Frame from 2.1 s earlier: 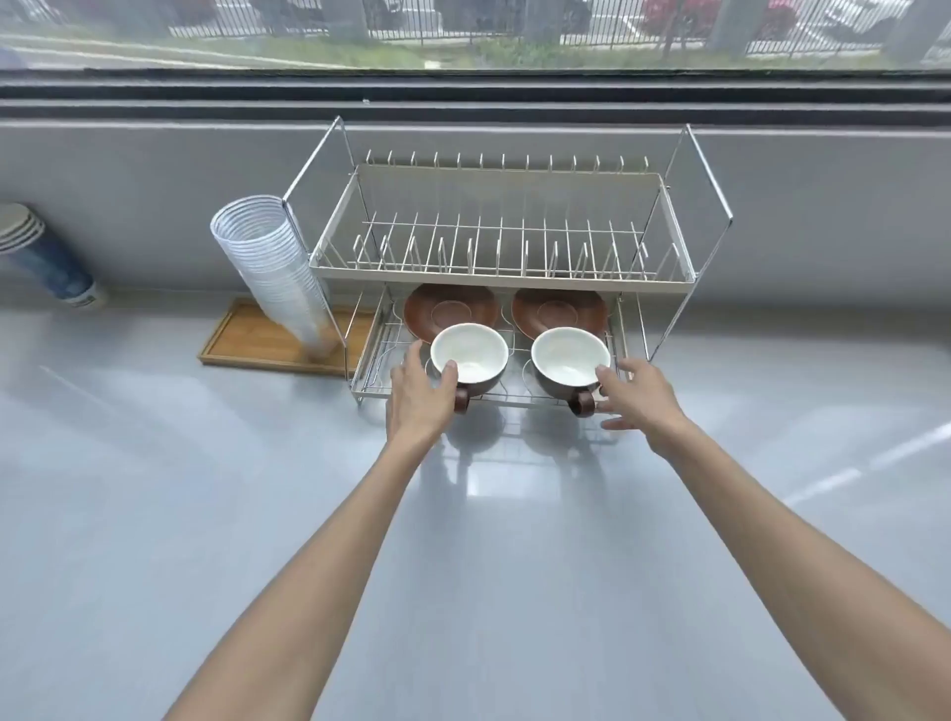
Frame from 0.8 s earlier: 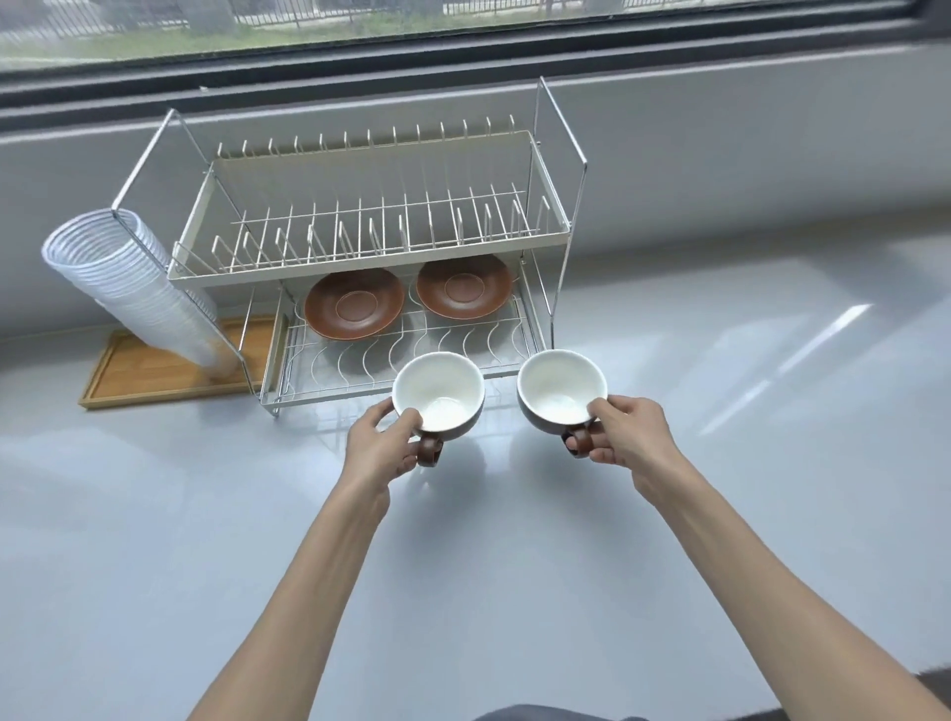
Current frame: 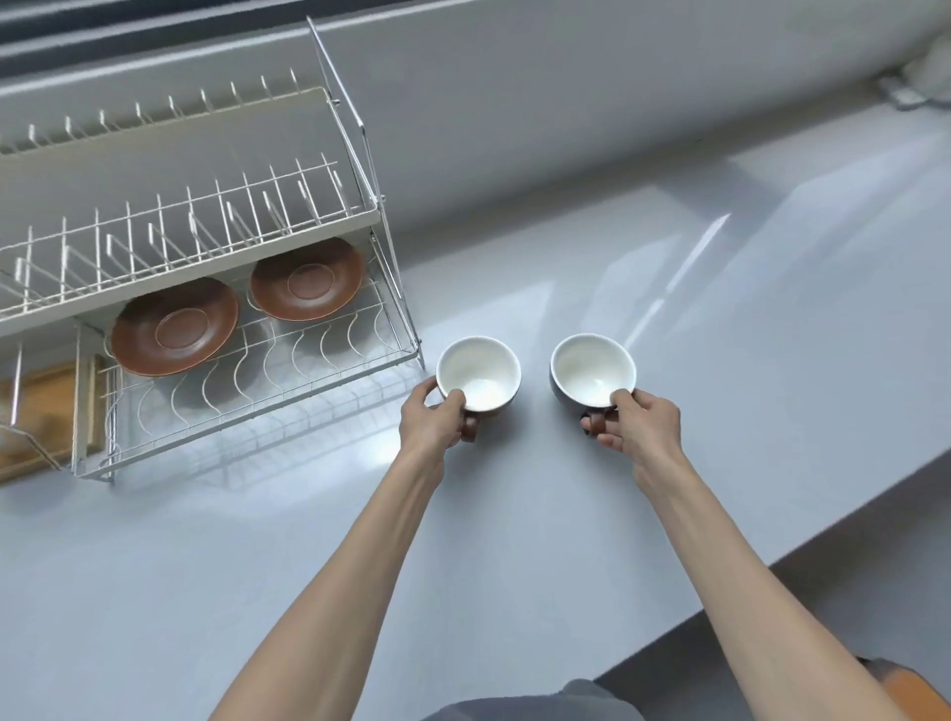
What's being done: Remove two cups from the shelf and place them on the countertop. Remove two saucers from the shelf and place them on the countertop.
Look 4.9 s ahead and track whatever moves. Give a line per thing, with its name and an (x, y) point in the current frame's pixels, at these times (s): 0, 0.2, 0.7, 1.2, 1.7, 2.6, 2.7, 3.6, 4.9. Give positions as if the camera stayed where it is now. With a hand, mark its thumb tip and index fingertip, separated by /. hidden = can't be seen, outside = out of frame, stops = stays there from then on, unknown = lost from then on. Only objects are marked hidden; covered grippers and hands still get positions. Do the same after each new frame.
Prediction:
brown saucer: (308, 279) (308, 279) (308, 279) (308, 279) (308, 279) (308, 279) (308, 279) (303, 280) (446, 534)
left hand: (456, 404)/(445, 380) (461, 405)/(451, 382) (462, 413)/(450, 386) (457, 401)/(446, 389) (355, 428)/(349, 402) (264, 323)/(230, 296) (261, 312)/(235, 298) (272, 280)/(225, 273) (395, 525)/(342, 481)
right hand: (618, 406)/(600, 401) (620, 411)/(603, 402) (617, 421)/(602, 409) (615, 402)/(623, 396) (458, 417)/(464, 379) (304, 311)/(316, 278) (299, 299)/(319, 276) (349, 245)/(349, 232) (483, 498)/(496, 463)

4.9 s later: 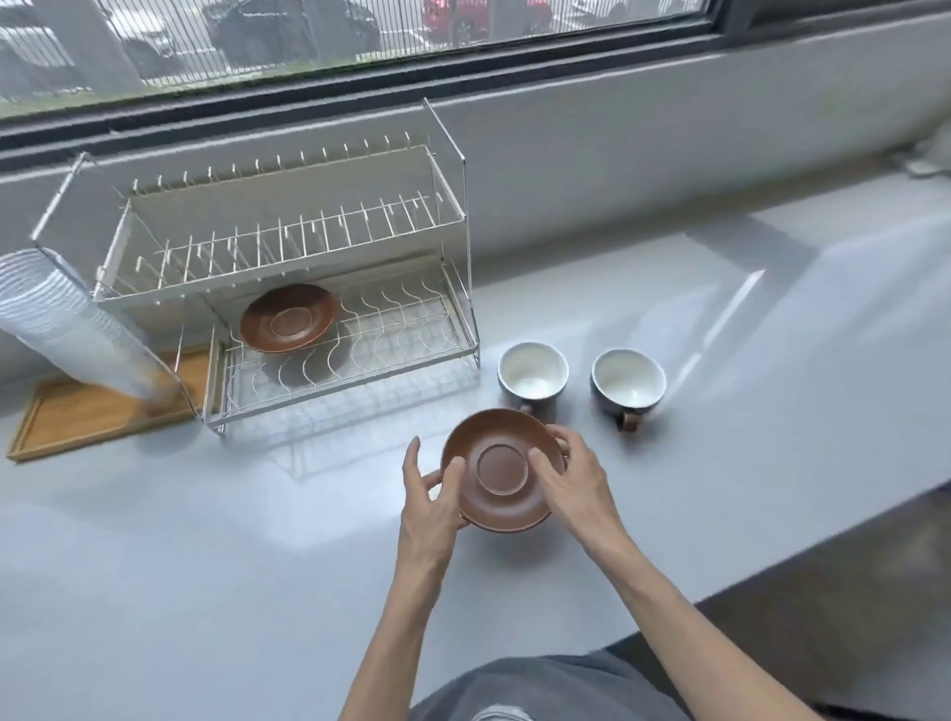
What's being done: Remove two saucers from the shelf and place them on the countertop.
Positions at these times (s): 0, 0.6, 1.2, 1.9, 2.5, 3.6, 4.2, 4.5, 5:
brown saucer: (502, 470) (621, 508) stops
brown saucer: (290, 318) (290, 318) (290, 318) (290, 318) (290, 318) (289, 320) (321, 345) (353, 376) (443, 461)
left hand: (462, 456)/(419, 426) (596, 483)/(554, 454) (612, 477)/(579, 460) (427, 456)/(420, 427) (282, 376)/(254, 344) (260, 319)/(235, 319) (278, 339)/(260, 340) (301, 369)/(285, 371) (397, 446)/(379, 439)
right hand: (533, 450)/(543, 428) (662, 492)/(673, 478) (656, 492)/(672, 475) (476, 426)/(483, 400) (327, 342)/(332, 312) (287, 294)/(316, 301) (332, 331)/(348, 308) (367, 355)/(389, 330) (462, 450)/(480, 424)

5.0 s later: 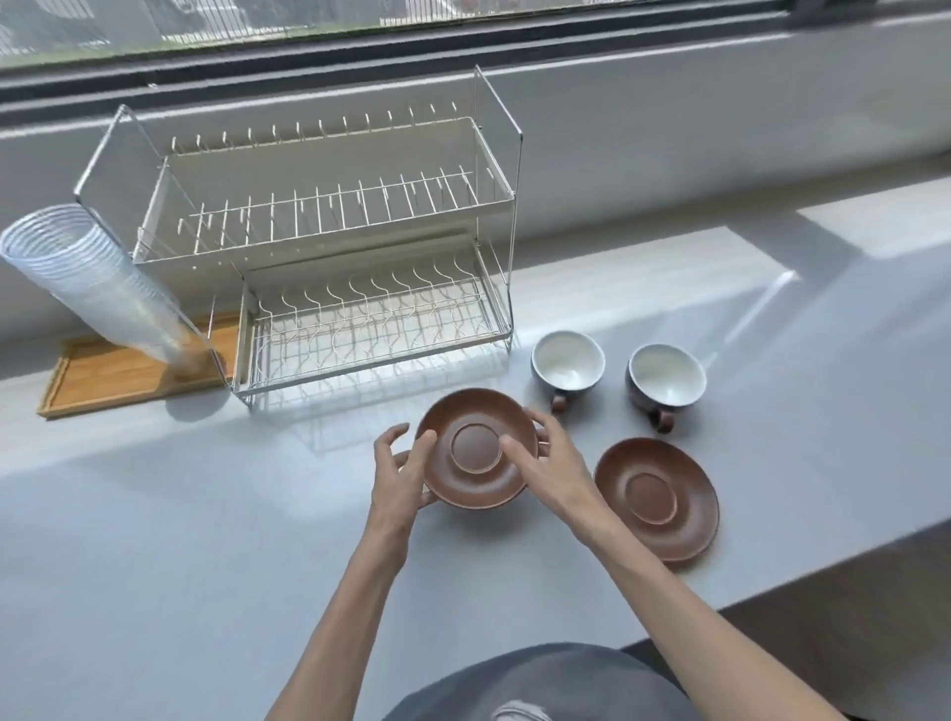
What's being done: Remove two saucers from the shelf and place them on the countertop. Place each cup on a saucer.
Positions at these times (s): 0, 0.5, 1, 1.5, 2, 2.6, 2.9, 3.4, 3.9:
brown cup with white interior: (666, 381) (666, 381) (666, 381) (666, 381) (666, 381) (667, 376) (670, 377) (676, 425) (672, 483)
brown saucer: (475, 447) (513, 477) stops
left hand: (433, 430)/(412, 421) (481, 457)/(458, 446) (483, 460)/(454, 452) (495, 475)/(465, 452) (658, 386)/(641, 343) (662, 355)/(656, 360) (658, 358)/(669, 359) (656, 400)/(672, 403) (644, 454)/(653, 455)
right hand: (498, 438)/(515, 412) (537, 467)/(557, 441) (536, 476)/(554, 445) (570, 469)/(570, 450) (702, 388)/(728, 354) (693, 362)/(700, 364) (702, 365)/(701, 367) (714, 424)/(713, 414) (705, 486)/(706, 465)

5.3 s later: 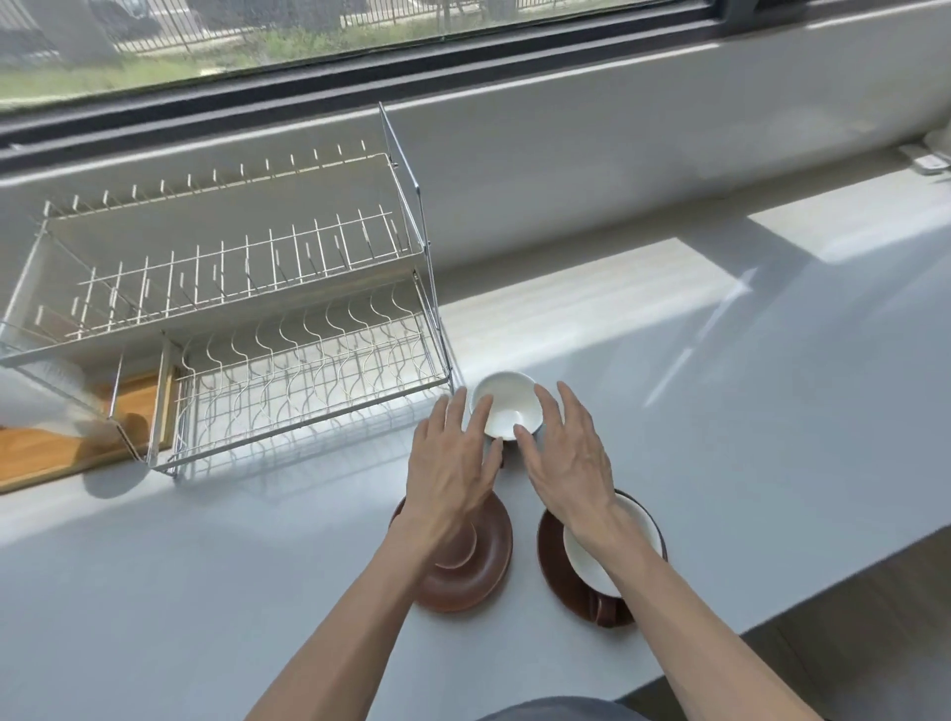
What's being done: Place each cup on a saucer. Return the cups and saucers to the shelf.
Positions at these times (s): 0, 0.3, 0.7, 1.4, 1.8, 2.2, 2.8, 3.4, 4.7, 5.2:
brown cup with white interior: (507, 407) (507, 407) (508, 407) (475, 458) (452, 527) (443, 539) (443, 537) (450, 533) (364, 404) (351, 338)
brown saucer: (458, 547) (458, 547) (458, 547) (458, 547) (458, 547) (458, 547) (458, 547) (458, 547) (379, 437) (364, 370)
left hand: (496, 443)/(481, 402) (493, 407)/(472, 377) (495, 393)/(474, 384) (448, 458)/(456, 437) (412, 528)/(429, 532) (405, 540)/(422, 511) (410, 537)/(413, 514) (393, 516)/(404, 519) (310, 403)/(316, 393) (308, 334)/(313, 329)
right hand: (521, 425)/(540, 386) (519, 405)/(545, 373) (529, 393)/(543, 387) (495, 442)/(515, 426) (470, 507)/(490, 483) (458, 519)/(464, 504) (460, 526)/(473, 500) (485, 536)/(493, 513) (394, 375)/(387, 390) (387, 316)/(377, 329)

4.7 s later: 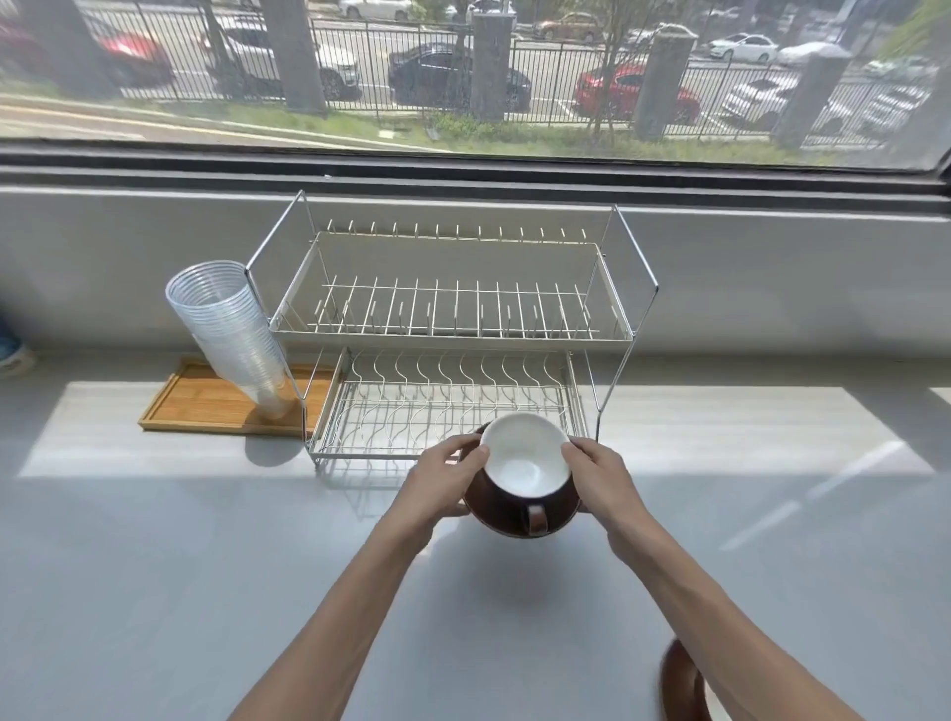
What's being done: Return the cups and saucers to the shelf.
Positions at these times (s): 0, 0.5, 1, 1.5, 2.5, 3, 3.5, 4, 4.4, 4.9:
brown cup with white interior: (526, 462) (517, 395) (523, 380) stops
brown cup with white interior: (713, 702) (713, 702) (713, 702) (713, 702) (713, 702) (713, 702) (713, 702) (754, 716) (731, 697) (606, 596)
brown saucer: (685, 688) (685, 688) (685, 688) (685, 688) (685, 688) (685, 688) (685, 688) (696, 720) (685, 711) (590, 622)
brown saucer: (523, 498) (514, 429) (521, 414) (521, 414) (520, 406) stops
left hand: (484, 446)/(485, 437) (484, 380)/(484, 376) (495, 368)/(480, 377) (493, 370)/(488, 375) (560, 514)/(562, 479) (650, 639)/(653, 589) (735, 707)/(700, 626) (731, 692)/(685, 641) (703, 672)/(689, 644) (567, 581)/(571, 563)
right hand: (565, 445)/(549, 456) (555, 384)/(547, 394) (557, 374)/(558, 385) (555, 371)/(548, 385) (592, 511)/(594, 486) (716, 648)/(724, 597) outside/(830, 692) outside/(798, 702) (808, 706)/(771, 675) (663, 582)/(640, 565)

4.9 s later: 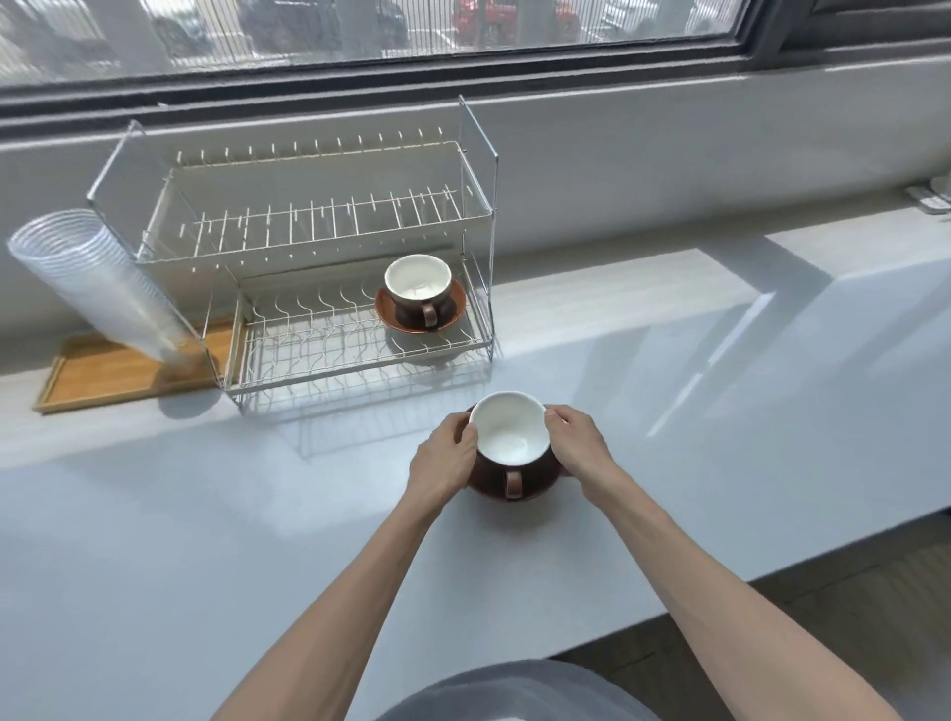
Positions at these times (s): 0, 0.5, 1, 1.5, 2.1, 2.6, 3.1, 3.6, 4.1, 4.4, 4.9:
brown cup with white interior: (511, 434) (389, 382) (306, 323) (310, 311) (306, 306) stops
brown saucer: (513, 470) (408, 421) (330, 364) (327, 347) (317, 336) (309, 325) stops
brown saucer: (421, 308) (421, 308) (421, 308) (421, 308) (421, 308) (421, 308) (421, 308) (418, 301) (414, 295) (395, 281) (395, 281)
left hand: (472, 424)/(479, 416) (340, 380)/(348, 371) (259, 318)/(268, 312) (264, 303)/(270, 302) (278, 315)/(275, 314) (350, 355)/(349, 352) (388, 267)/(371, 265) (394, 274)/(379, 289) (392, 285)/(380, 297) (380, 306)/(374, 319) (276, 292)/(248, 291)
right hand: (552, 409)/(538, 406) (427, 352)/(417, 370) (337, 293)/(328, 314) (343, 286)/(342, 305) (328, 291)/(336, 314) (381, 352)/(383, 341) (417, 277)/(425, 257) (444, 272)/(456, 265) (449, 280)/(454, 279) (420, 277)/(428, 276) (311, 287)/(323, 267)

